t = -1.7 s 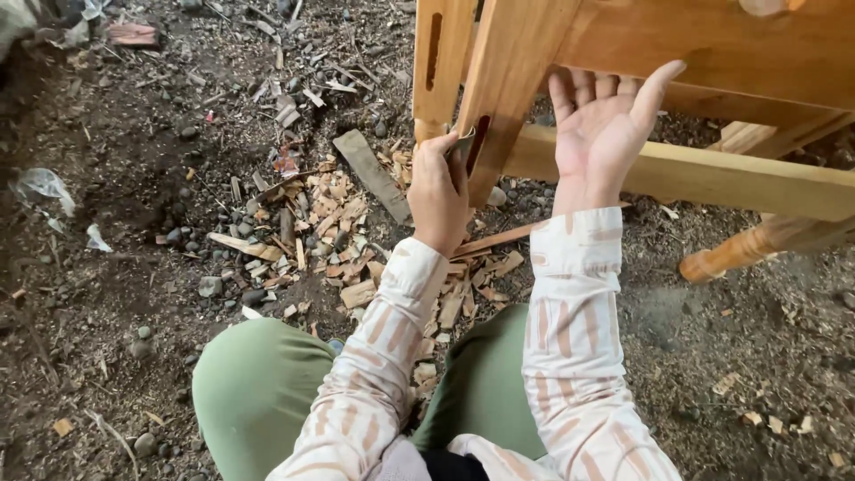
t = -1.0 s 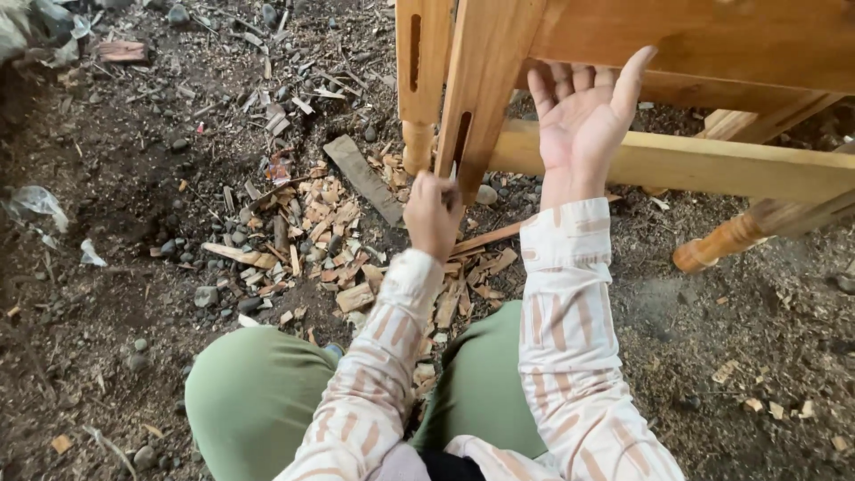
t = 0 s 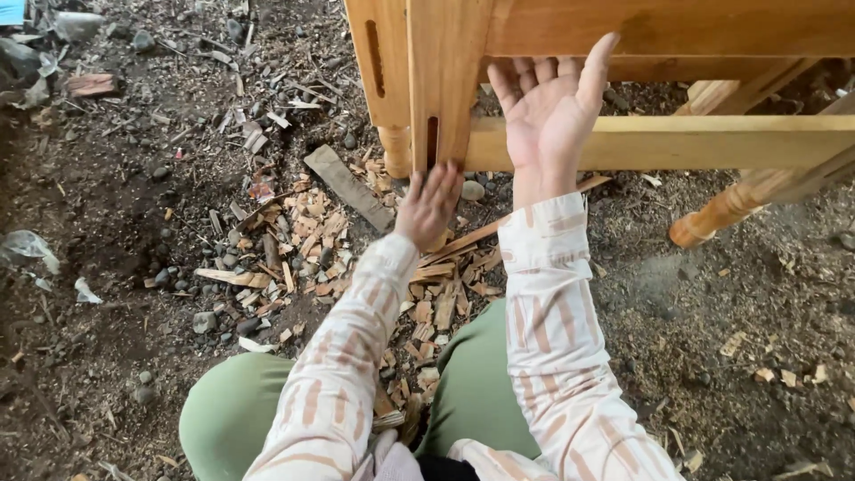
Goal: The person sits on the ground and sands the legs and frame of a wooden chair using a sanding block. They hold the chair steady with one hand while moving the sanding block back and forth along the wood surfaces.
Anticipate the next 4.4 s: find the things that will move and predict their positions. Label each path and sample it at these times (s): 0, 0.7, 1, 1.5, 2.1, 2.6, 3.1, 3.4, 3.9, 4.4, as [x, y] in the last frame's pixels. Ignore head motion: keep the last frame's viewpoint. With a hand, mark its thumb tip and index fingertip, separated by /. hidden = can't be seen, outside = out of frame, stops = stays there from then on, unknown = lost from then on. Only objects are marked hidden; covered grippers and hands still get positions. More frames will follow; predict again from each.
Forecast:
gray folded sandpaper: hidden hidden [433, 148] hidden hidden hidden hidden hidden outside hidden
slatted wooden furniture frame: [635, 33] [628, 44] [609, 49] [614, 48] [580, 49] [530, 34] [542, 19] [545, 9] [570, 12] [538, 21]
left hand: [450, 198]/[463, 173] [444, 233]/[464, 213] [486, 190]/[483, 150] [406, 241]/[406, 204] [384, 230]/[371, 216] [402, 191]/[398, 167] [400, 172]/[397, 149] [399, 82]/[390, 36] [390, 29]/outside [394, 20]/outside
right hand: [613, 53]/[553, 36] [618, 55]/[554, 41] [612, 60]/[545, 39] [616, 62]/[543, 46] [603, 60]/[534, 52] [580, 57]/[524, 45] [567, 47]/[513, 32] [553, 45]/[505, 32] [530, 40]/[487, 33] [481, 46]/[450, 9]

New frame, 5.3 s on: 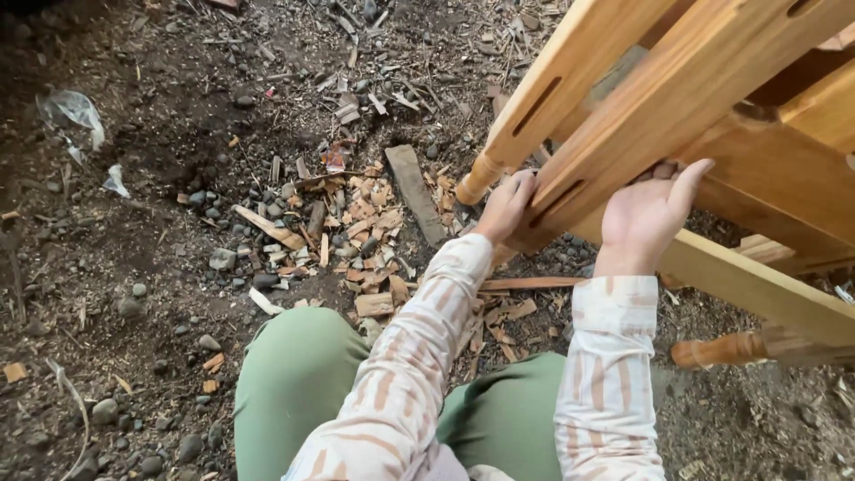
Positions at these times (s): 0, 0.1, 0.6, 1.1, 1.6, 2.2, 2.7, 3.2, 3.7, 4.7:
gray folded sandpaper: hidden hidden hidden [586, 194] [570, 189] [607, 138] [618, 123] [597, 121] [598, 105] [605, 109]
slatted wooden furniture frame: [755, 154] [753, 157] [743, 161] [748, 163] [734, 163] [724, 161] [718, 159] [715, 160] [732, 159] [741, 163]
left hand: [542, 171]/[548, 167] [573, 153]/[574, 129] [575, 193]/[566, 155] [573, 195]/[575, 142] [570, 196]/[569, 152] [603, 169]/[596, 123] [608, 154]/[612, 110] [582, 144]/[591, 112] [587, 118]/[598, 100] [594, 136]/[599, 100]
right hand: [710, 167]/[695, 133] [707, 165]/[681, 127] [712, 167]/[687, 128] [717, 172]/[690, 129] [713, 173]/[679, 141] [706, 172]/[668, 130] [706, 173]/[669, 127] [705, 177]/[679, 136] stops

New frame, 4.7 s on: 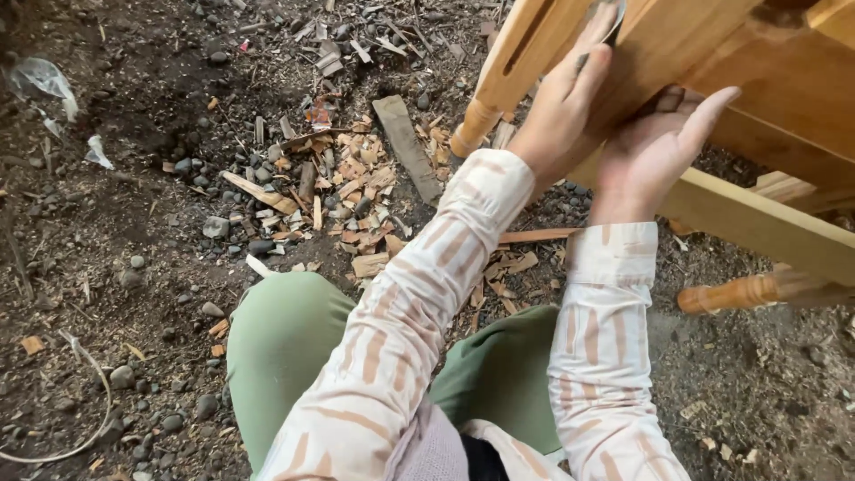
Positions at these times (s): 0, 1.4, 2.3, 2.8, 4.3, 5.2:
gray folded sandpaper: [611, 27] [531, 162] [518, 150] outside outside [706, 97]
slatted wooden furniture frame: [768, 80] [702, 74] [718, 75] [848, 92] outside outside
left hand: [597, 60]/[604, 18] [532, 179]/[522, 144] [520, 161]/[519, 131] outside [692, 45]/outside [692, 172]/[752, 23]
right hand: [729, 99]/[701, 57] [714, 115]/[692, 69] [706, 114]/[688, 73] [732, 97]/[689, 82] outside outside

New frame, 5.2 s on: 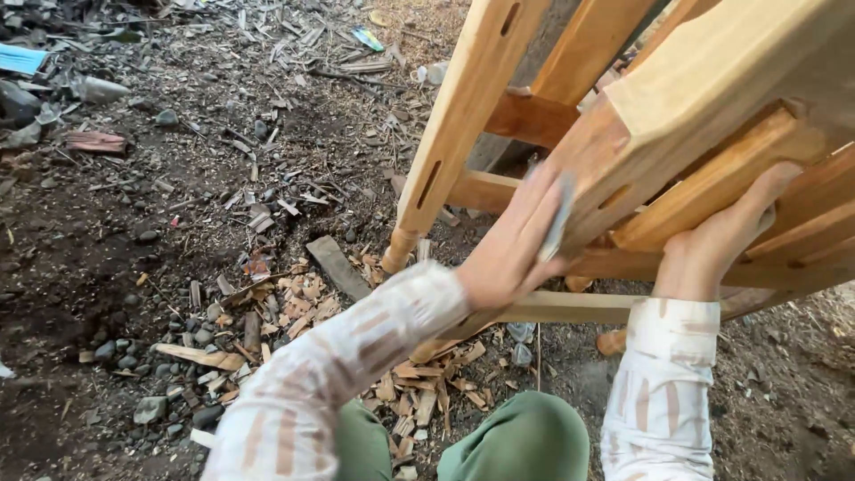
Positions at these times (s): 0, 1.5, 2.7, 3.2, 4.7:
gray folded sandpaper: [557, 218] [585, 215] [629, 191] [654, 170] [479, 269]
slatted wooden furniture frame: [728, 194] [725, 199] [720, 193] [729, 191] [699, 209]
left hand: [567, 256]/[563, 184] [575, 229]/[589, 177] [610, 211]/[637, 169] [617, 186]/[667, 156] [468, 221]/[471, 230]
right hand: [790, 176]/[771, 158] [789, 190]/[778, 153] [771, 180]/[755, 144] [778, 188]/[757, 145] [767, 196]/[763, 184]

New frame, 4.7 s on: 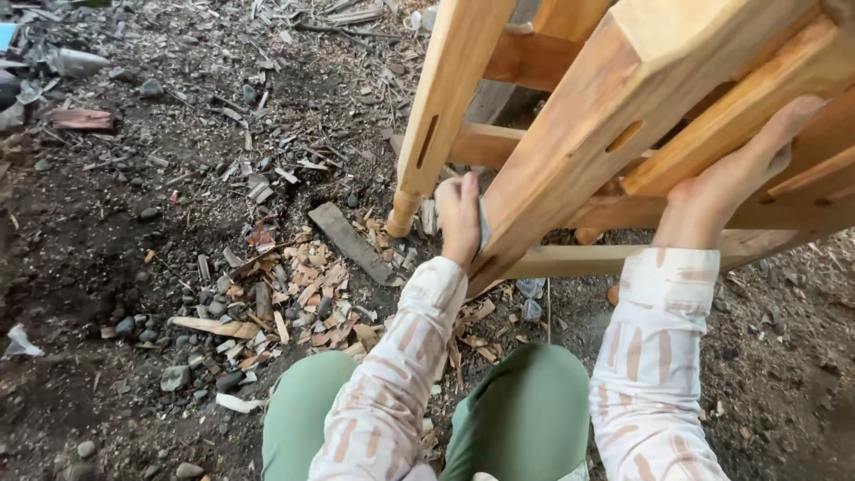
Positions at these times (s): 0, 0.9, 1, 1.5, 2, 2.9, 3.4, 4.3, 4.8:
gray folded sandpaper: [482, 222] [537, 135] [600, 53] [573, 109] [524, 173] [597, 102] [580, 148] [588, 120] [596, 133]
slatted wooden furniture frame: [721, 140] [706, 138] [709, 137] [720, 136] [724, 138] [728, 137] [725, 128] [737, 120] [749, 127]
left hand: [468, 172]/[472, 181] [568, 169]/[520, 112] [624, 105]/[577, 25] [596, 158]/[567, 81] [549, 186]/[516, 132] [620, 109]/[604, 32] [605, 154]/[591, 70] [599, 130]/[601, 45] [605, 150]/[611, 63]
right hand: [803, 118]/[797, 107] [795, 104]/[781, 92] [797, 101]/[781, 76] [812, 112]/[796, 102] [810, 104]/[788, 98] [815, 105]/[795, 73] [804, 106]/[790, 106] [818, 108]/[795, 85] [824, 115]/[802, 109]

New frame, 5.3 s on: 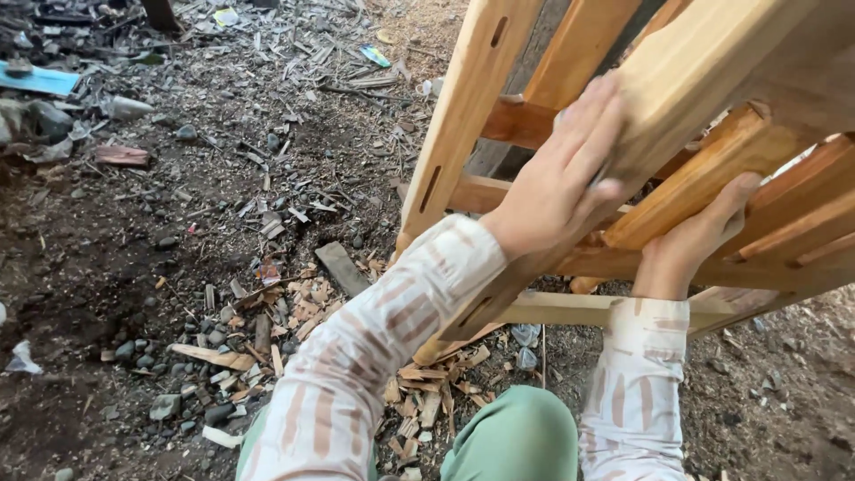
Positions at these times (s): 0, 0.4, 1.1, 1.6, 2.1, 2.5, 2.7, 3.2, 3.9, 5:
gray folded sandpaper: [600, 171] [588, 177] [586, 155] hidden hidden hidden hidden [523, 166] hidden hidden
slatted wooden furniture frame: [701, 187] [712, 193] [683, 206] [660, 205] [658, 214] [665, 213] [682, 198] [669, 193] [686, 204] [692, 201]
left hand: [614, 197]/[617, 111] [596, 196]/[600, 123] [599, 183]/[575, 116] [497, 256]/[489, 228] [447, 289]/[450, 293] [483, 264]/[470, 229] [447, 291]/[436, 276] [533, 177]/[523, 136] [537, 147]/[547, 153] [600, 66]/[635, 83]
right hand: [752, 179]/[737, 152] [751, 183]/[736, 179] [748, 186]/[735, 159] [725, 174]/[706, 143] [727, 187]/[699, 148] [735, 189]/[741, 175] [736, 192]/[742, 195] [725, 179]/[730, 173] [746, 190]/[739, 189] [754, 189]/[744, 172]

